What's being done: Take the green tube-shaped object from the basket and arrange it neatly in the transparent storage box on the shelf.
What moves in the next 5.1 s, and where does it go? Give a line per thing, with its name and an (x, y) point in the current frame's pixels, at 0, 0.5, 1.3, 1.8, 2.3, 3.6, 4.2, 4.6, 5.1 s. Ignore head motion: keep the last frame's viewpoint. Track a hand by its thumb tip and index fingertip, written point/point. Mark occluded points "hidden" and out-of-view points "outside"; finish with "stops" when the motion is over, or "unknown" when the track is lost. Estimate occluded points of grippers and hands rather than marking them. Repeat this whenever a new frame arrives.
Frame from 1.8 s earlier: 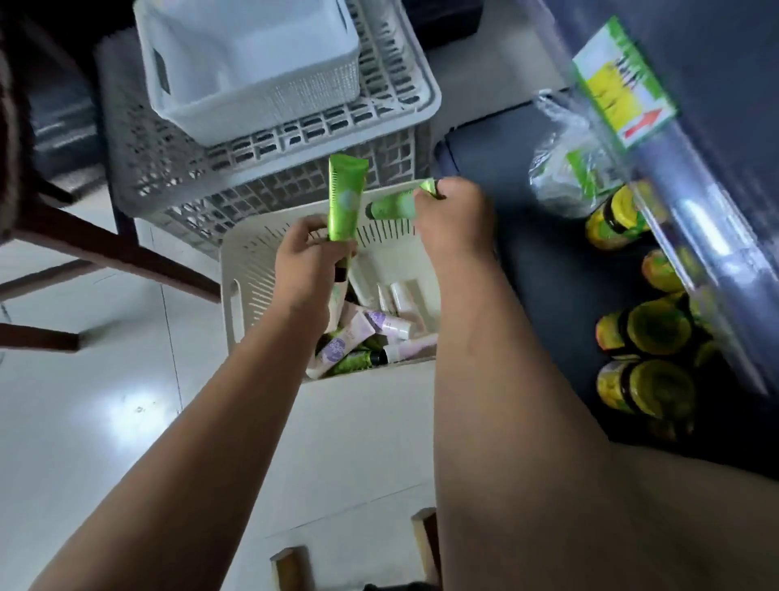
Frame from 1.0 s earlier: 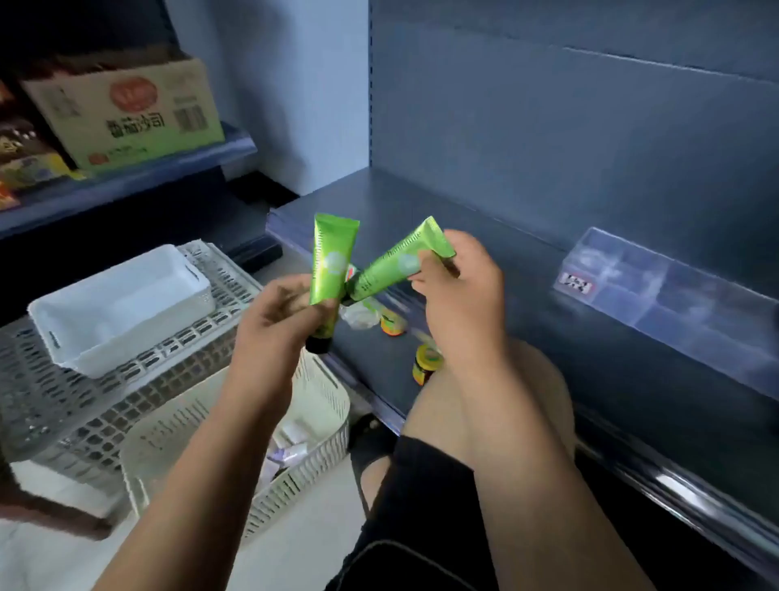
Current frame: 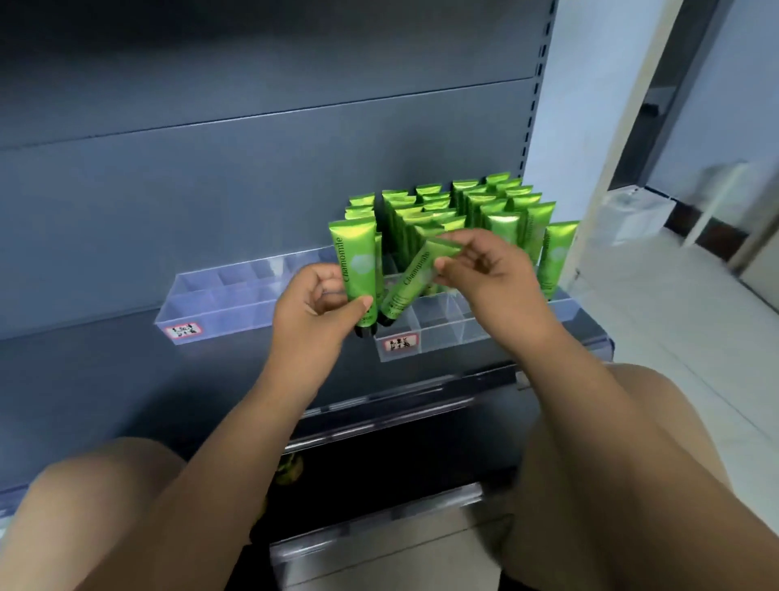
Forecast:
green tube with black cap: (358, 268) (465, 246) (471, 273) (469, 272) (469, 272) (465, 273) (467, 272) (468, 272) (469, 278)
green tube with black cap: (416, 278) (528, 245) (552, 252) (540, 259) (530, 268) (528, 265) (528, 265) hidden hidden
left hand: (367, 302)/(353, 282) (471, 275)/(454, 254) (475, 293)/(463, 273) (473, 291)/(460, 271) (472, 292)/(466, 275) (467, 287)/(454, 273) (471, 284)/(454, 265) (462, 283)/(440, 260) (466, 282)/(453, 286)
right hand: (441, 262)/(438, 243) (535, 229)/(537, 205) (551, 239)/(541, 213) (540, 241)/(527, 222) (538, 235)/(521, 229) (546, 237)/(519, 223) (549, 241)/(518, 223) (513, 253)/(497, 224) (489, 250)/(469, 241)

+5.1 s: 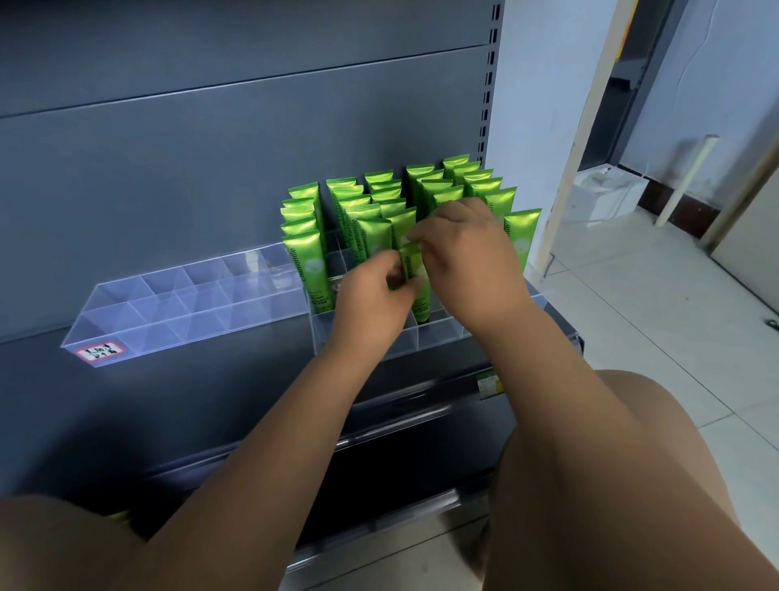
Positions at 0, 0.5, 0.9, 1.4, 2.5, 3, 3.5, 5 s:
green tube with black cap: (416, 280) (415, 288) (402, 305) stops
left hand: (416, 283)/(398, 290) (411, 277)/(401, 262) (298, 323)/(253, 286) outside outside outside outside outside
right hand: (438, 247)/(416, 237) (424, 249)/(413, 233) (336, 289)/(349, 245) outside outside unknown

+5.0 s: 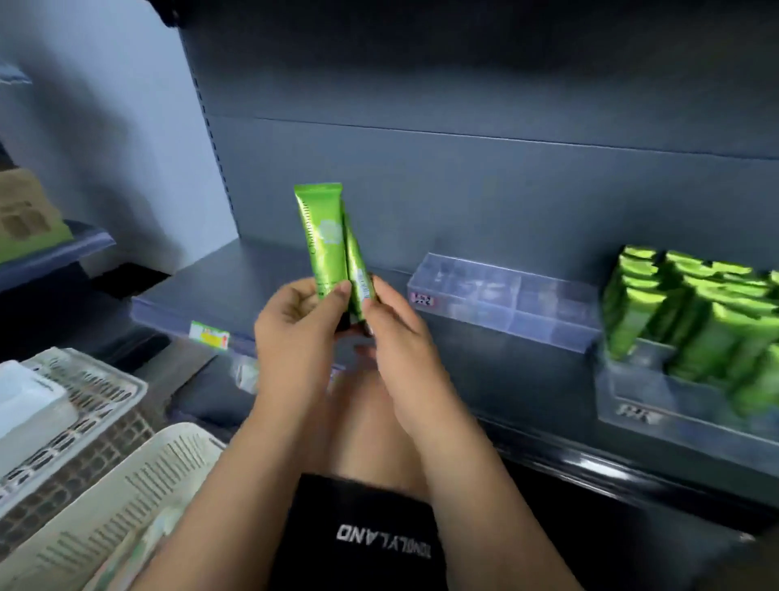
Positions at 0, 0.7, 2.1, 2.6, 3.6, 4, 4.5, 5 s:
green tube with black cap: (325, 244) (678, 296) (643, 352) stops
green tube with black cap: (357, 268) (702, 323) (761, 351) (726, 379) (719, 378) stops
left hand: (343, 288)/(341, 291) (660, 341)/(654, 327) (647, 378)/(630, 360) (642, 369)/(638, 355) (641, 366)/(637, 353) (642, 367)/(639, 354) (643, 365)/(638, 347) (641, 366)/(634, 353)
right hand: (358, 305)/(343, 283) (673, 361)/(688, 355) (774, 342)/outside outside/(777, 347) outside/(761, 340) (761, 351)/(747, 330) (770, 350)/(751, 329) (767, 348)/(756, 330)

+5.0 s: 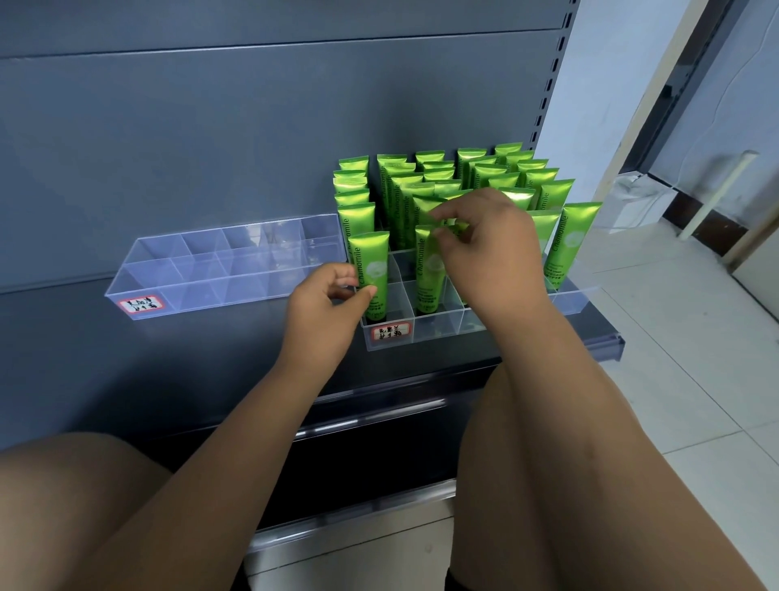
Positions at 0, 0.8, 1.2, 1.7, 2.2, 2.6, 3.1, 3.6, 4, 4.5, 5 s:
left hand: (370, 286)/(360, 276) (390, 174)/(396, 176) (416, 201)/(421, 194) (403, 199)/(408, 202) (411, 198)/(414, 200) (412, 201)/(413, 201) (408, 204)/(410, 206) (408, 201)/(410, 207) (410, 202)/(409, 208) (442, 183)/(432, 190) (477, 210)/(474, 207)
right hand: (444, 229)/(433, 215) (446, 160)/(449, 169) (444, 179)/(441, 185) (424, 187)/(418, 196) (431, 184)/(427, 193) (434, 185)/(425, 192) (438, 158)/(433, 166) (455, 165)/(446, 173) (463, 191)/(451, 193) (462, 185)/(451, 190) (478, 177)/(468, 189)

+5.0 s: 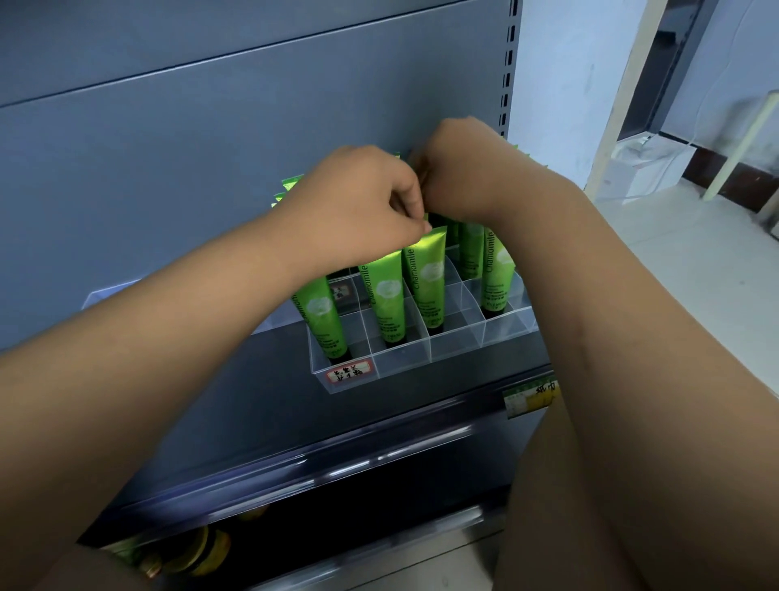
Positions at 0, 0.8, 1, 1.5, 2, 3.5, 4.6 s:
green tube with black cap: (427, 275) (433, 274) (434, 276) (432, 277) (430, 276) (431, 277) (395, 284)
left hand: (423, 223)/(420, 220) (418, 225)/(423, 231) (423, 230)/(423, 234) (425, 228)/(418, 231) (415, 226)/(411, 232) (421, 243)/(410, 236) (252, 236)/(252, 228)
right hand: (425, 181)/(418, 195) (438, 181)/(430, 197) (436, 181)/(425, 197) (426, 184)/(411, 197) (421, 188)/(403, 201) (431, 186)/(406, 195) (320, 174)/(320, 181)

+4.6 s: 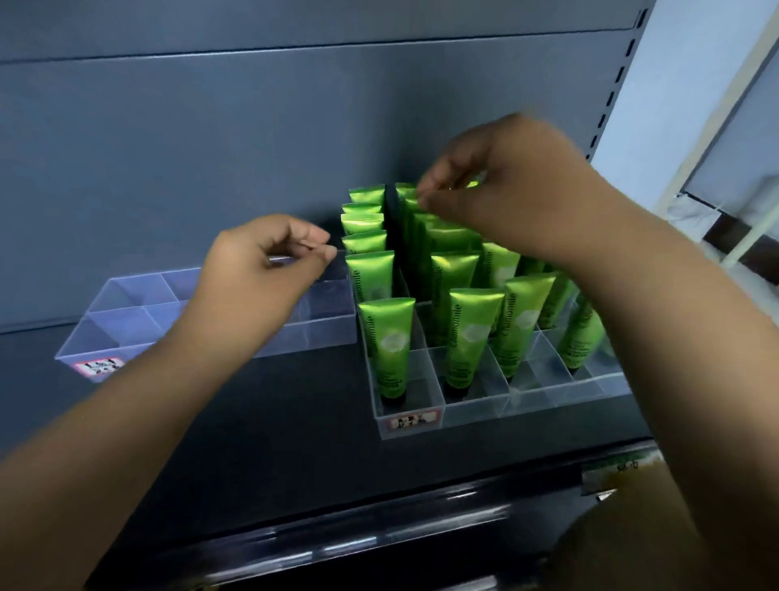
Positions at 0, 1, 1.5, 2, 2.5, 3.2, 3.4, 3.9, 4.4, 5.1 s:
left hand: (324, 249)/(324, 239) (340, 268)/(339, 271) (265, 230)/(246, 221) outside outside outside outside outside outside outside
right hand: (426, 193)/(421, 201) (384, 249)/(374, 253) (322, 210)/(353, 191) unknown

